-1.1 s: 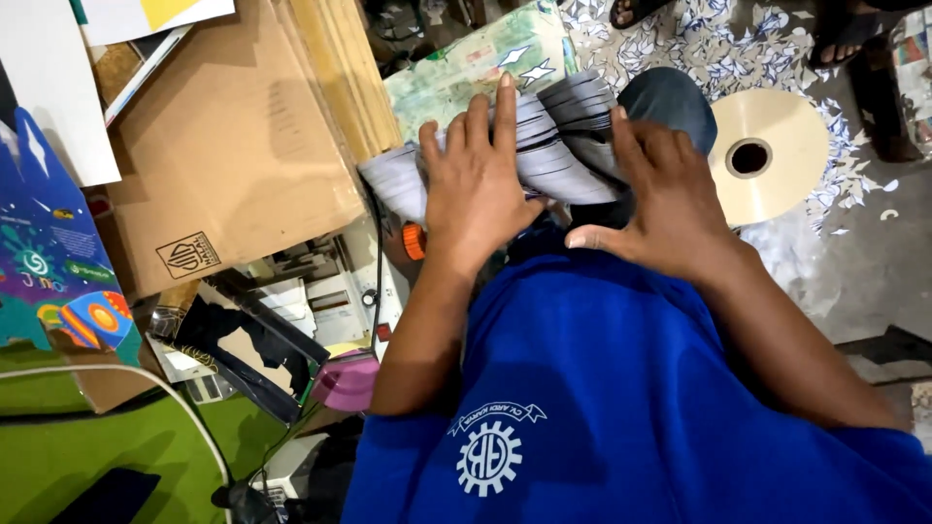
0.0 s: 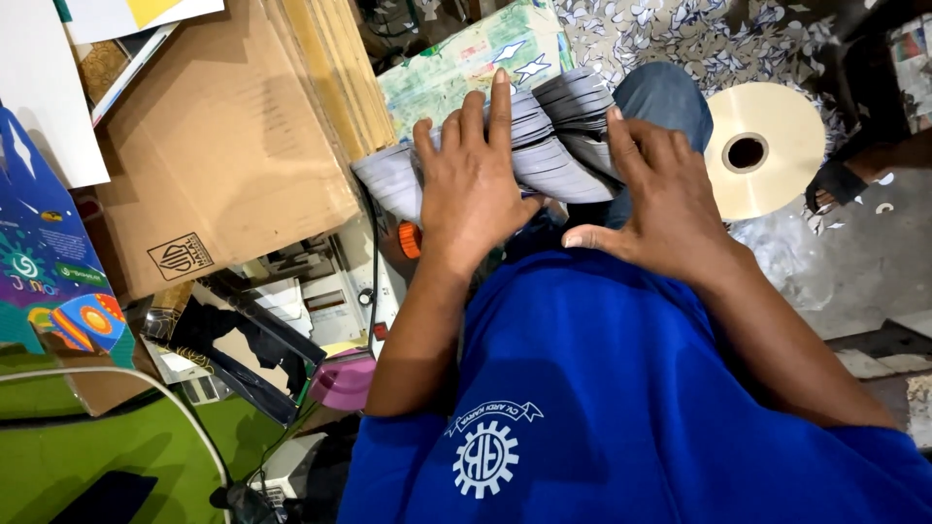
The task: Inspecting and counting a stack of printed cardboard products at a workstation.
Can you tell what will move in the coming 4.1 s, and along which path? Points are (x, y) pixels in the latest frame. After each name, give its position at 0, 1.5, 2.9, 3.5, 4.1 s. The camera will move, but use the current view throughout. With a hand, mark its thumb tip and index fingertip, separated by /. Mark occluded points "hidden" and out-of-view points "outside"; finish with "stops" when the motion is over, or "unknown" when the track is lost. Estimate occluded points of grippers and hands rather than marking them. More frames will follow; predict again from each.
stack of die-cut printed cardboard pieces: (502, 134) (510, 133) (548, 96) (541, 89) (535, 99)
left hand: (544, 203)/(493, 72) (542, 205)/(498, 77) (564, 207)/(549, 145) (556, 200)/(549, 134) (568, 208)/(552, 155)
right hand: (566, 249)/(616, 112) (592, 233)/(616, 126) (595, 106)/(604, 86) (578, 106)/(572, 70) (571, 124)/(571, 89)

